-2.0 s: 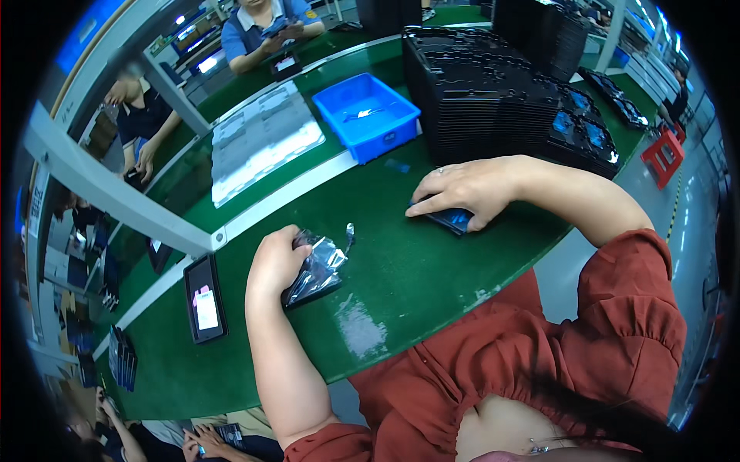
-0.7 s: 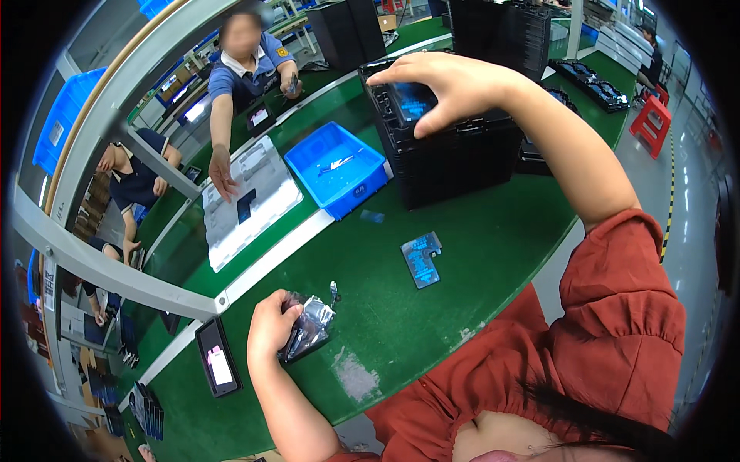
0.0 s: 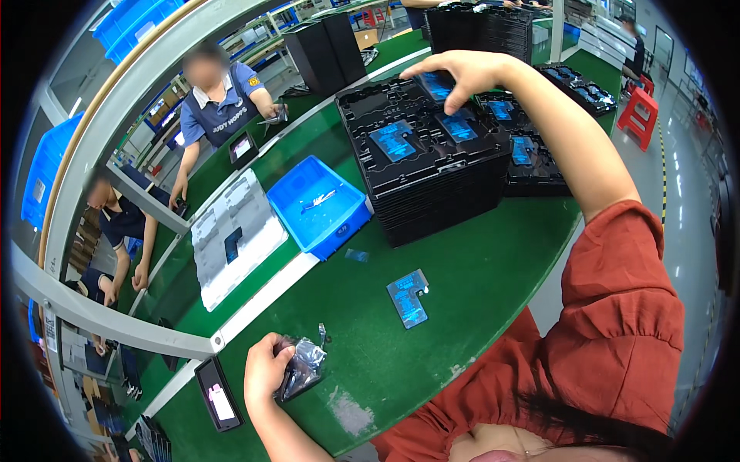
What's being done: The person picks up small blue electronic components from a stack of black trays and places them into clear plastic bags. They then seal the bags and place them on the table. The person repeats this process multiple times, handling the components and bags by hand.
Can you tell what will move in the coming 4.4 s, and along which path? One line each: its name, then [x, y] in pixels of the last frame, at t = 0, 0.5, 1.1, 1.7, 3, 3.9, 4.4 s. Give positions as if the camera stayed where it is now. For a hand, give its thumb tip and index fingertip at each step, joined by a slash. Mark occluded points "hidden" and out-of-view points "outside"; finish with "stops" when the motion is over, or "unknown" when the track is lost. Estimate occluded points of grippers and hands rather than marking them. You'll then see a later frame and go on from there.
bunch of empty silvery plastic bags: [301, 367] [304, 367] [304, 364] [301, 355] [292, 357] [285, 457] hidden
blue L-shaped battery: [436, 84] [384, 85] [371, 102] [363, 95] [499, 104] hidden hidden
blue L-shaped battery: [394, 141] [394, 141] [394, 141] [385, 121] [518, 142] hidden hidden
blue L-shaped battery: [459, 125] [459, 125] [459, 125] [451, 103] [559, 146] hidden hidden
blue L-shaped battery: hidden [420, 87] [420, 87] [416, 71] [541, 105] hidden hidden
large black molded tray: [421, 127] [421, 127] [421, 127] [417, 106] [534, 133] [543, 149] [543, 149]
left hand: [292, 351]/[284, 348] [294, 351]/[287, 347] [293, 349]/[287, 345] [291, 341]/[284, 341] [281, 342]/[278, 342] [253, 448]/[246, 442] unknown
right hand: [455, 113]/[406, 75] [399, 107]/[364, 78] [462, 110]/[474, 95] [466, 90]/[463, 74] [570, 139]/[572, 127] [406, 339]/[386, 333] [422, 374]/[400, 383]

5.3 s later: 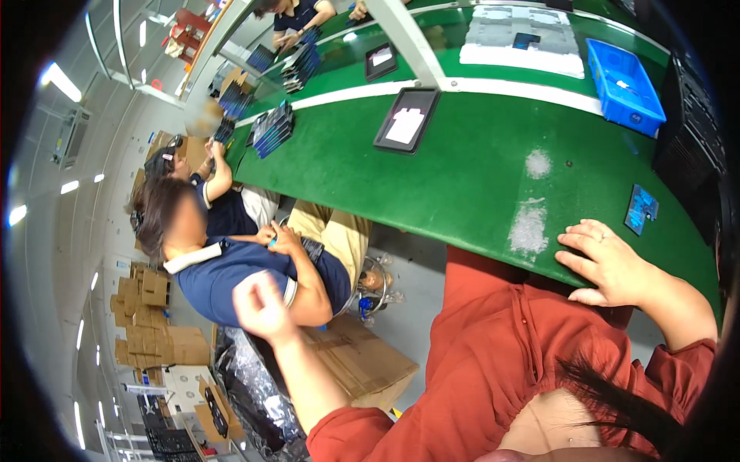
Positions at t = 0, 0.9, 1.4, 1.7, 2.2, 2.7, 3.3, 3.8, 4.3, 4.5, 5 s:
blue L-shaped battery: [525, 40] [525, 40] [522, 43] [518, 53] [554, 83] [638, 217] [624, 206] [627, 189] stops
left hand: [264, 275]/[261, 276] [584, 144]/[584, 142] [590, 162]/[589, 162] [590, 160]/[590, 160] [581, 156]/[582, 157] [576, 149]/[576, 150] [577, 150]/[578, 151] [582, 150]/[581, 150] [577, 153]/[577, 152] [575, 154]/[575, 153] [561, 135]/[560, 130]
right hand: [575, 297]/[564, 256] [557, 164]/[547, 138] [519, 56]/[526, 34] [511, 67]/[516, 47] [556, 111]/[544, 54] [628, 242]/[638, 184] [620, 223]/[617, 169] [550, 294]/[532, 252] [532, 300]/[516, 283] [532, 300]/[519, 285] [535, 300]/[522, 286]

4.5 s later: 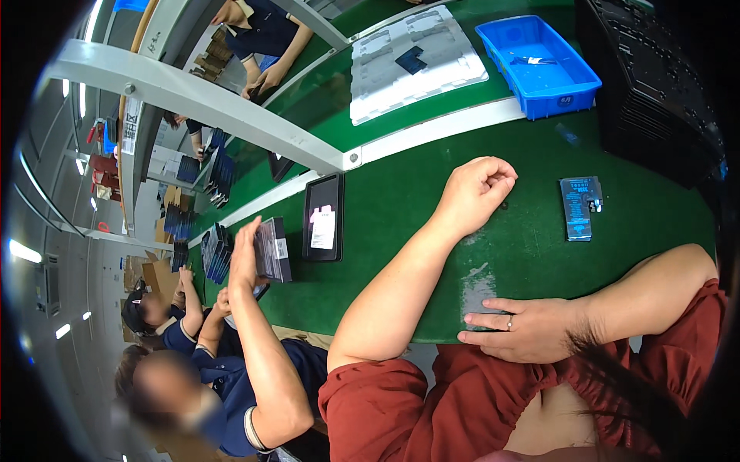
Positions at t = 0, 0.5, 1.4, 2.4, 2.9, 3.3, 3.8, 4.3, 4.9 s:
silvery translucent plastic bag: hidden [274, 278] [277, 262] [477, 279] [544, 267] [521, 283] [476, 231] [493, 233] [509, 239]
blue L-shaped battery: hidden hidden hidden [461, 269] [527, 252] [513, 275] [462, 227] [480, 225] [499, 225]
left hand: [510, 182]/[510, 177] [485, 173]/[483, 166] [263, 255]/[262, 257] [446, 233]/[442, 225] [529, 214]/[525, 214] [524, 232]/[522, 235] [456, 174]/[462, 185] [473, 175]/[475, 183] [492, 186]/[494, 192]
right hand: [509, 357]/[493, 345] [512, 355]/[496, 344] [507, 354]/[502, 341] [510, 275]/[496, 241] [540, 217]/[545, 212] [536, 249]/[548, 239] [533, 383]/[546, 371] [547, 78]/[532, 58] [517, 225]/[515, 217]

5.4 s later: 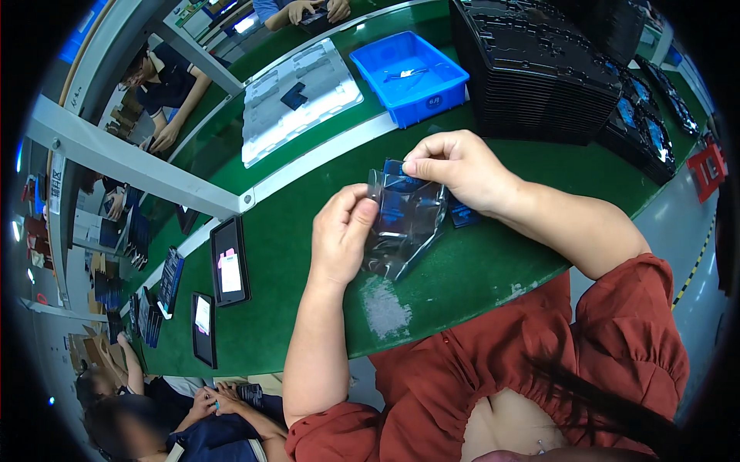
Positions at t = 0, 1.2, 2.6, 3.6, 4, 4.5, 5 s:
silvery translucent plastic bag: [405, 225] [340, 231] [332, 225] stops
blue L-shaped battery: [399, 194] hidden [458, 198] stops
small black box tray with white label: [203, 329] [203, 329] [207, 326] [198, 277] [224, 251] stops
left hand: [370, 198]/[373, 198] [317, 200]/[313, 193] [203, 328]/[207, 333] [219, 296]/[192, 284] [238, 274]/[221, 250] [248, 264]/[223, 252] [245, 247]/[224, 235]
right hand: [405, 167]/[405, 173] [429, 231]/[426, 222] [449, 337]/[404, 325] [448, 338]/[403, 326] [447, 338]/[400, 328] [431, 343]/[421, 316] [433, 303]/[410, 310]

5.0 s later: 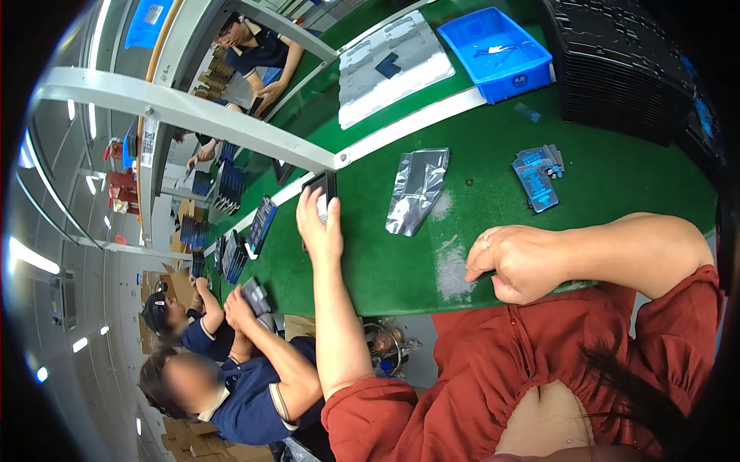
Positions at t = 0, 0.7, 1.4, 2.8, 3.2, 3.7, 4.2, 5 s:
small black box tray with white label: hidden hidden hidden [300, 247] [288, 264] [289, 269] [309, 205] [323, 209]
silvery translucent plastic bag: hidden hidden hidden [303, 245] [295, 254] [286, 264] [311, 206] [320, 209]
blue L-shaped battery: hidden hidden hidden hidden hidden [287, 265] [312, 209] [321, 213]
left hand: [336, 202]/[318, 189] [388, 172]/[406, 189] [414, 177]/[423, 140] [301, 270]/[291, 234] [302, 232]/[297, 230] [302, 265]/[271, 268] [326, 215]/[301, 200] [315, 206]/[305, 199]
right hand: [499, 278]/[477, 280] [496, 272]/[481, 273] [494, 256]/[458, 252] [499, 268]/[482, 263] [503, 262]/[483, 260] [502, 265]/[483, 262] [501, 265]/[485, 264] [496, 269]/[485, 265]

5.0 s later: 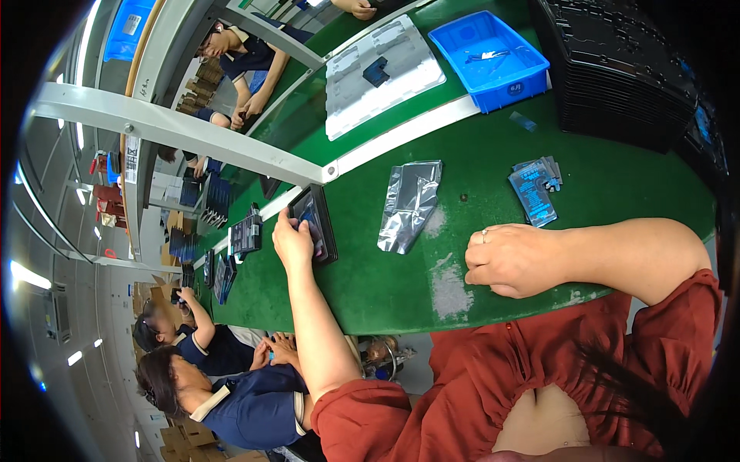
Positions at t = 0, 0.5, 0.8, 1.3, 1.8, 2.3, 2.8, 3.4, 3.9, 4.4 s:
silvery translucent plastic bag: [308, 224] [263, 240] [400, 201] [462, 217] [480, 251] [450, 244] [460, 220] [465, 223] [475, 221] [404, 199]
blue L-shaped battery: [309, 228] [273, 245] [412, 207] [460, 212] [478, 253] [452, 249] [450, 224] [460, 220] [469, 211] [532, 193]
left hand: [303, 221]/[292, 214] [219, 232]/[224, 231] [353, 170]/[352, 166] [408, 181]/[408, 147] [471, 207]/[468, 211] [443, 193]/[446, 205] [431, 179]/[434, 184] [437, 183]/[441, 184] [452, 182]/[454, 183] [367, 184]/[366, 169]
right hand: [492, 285]/[480, 282] [482, 283]/[461, 273] [459, 260]/[449, 193] [470, 207]/[464, 178] [478, 220]/[484, 207] [504, 295]/[518, 281] [479, 209]/[474, 201] [480, 212]/[472, 204] [478, 211]/[479, 200] [517, 156]/[524, 155]

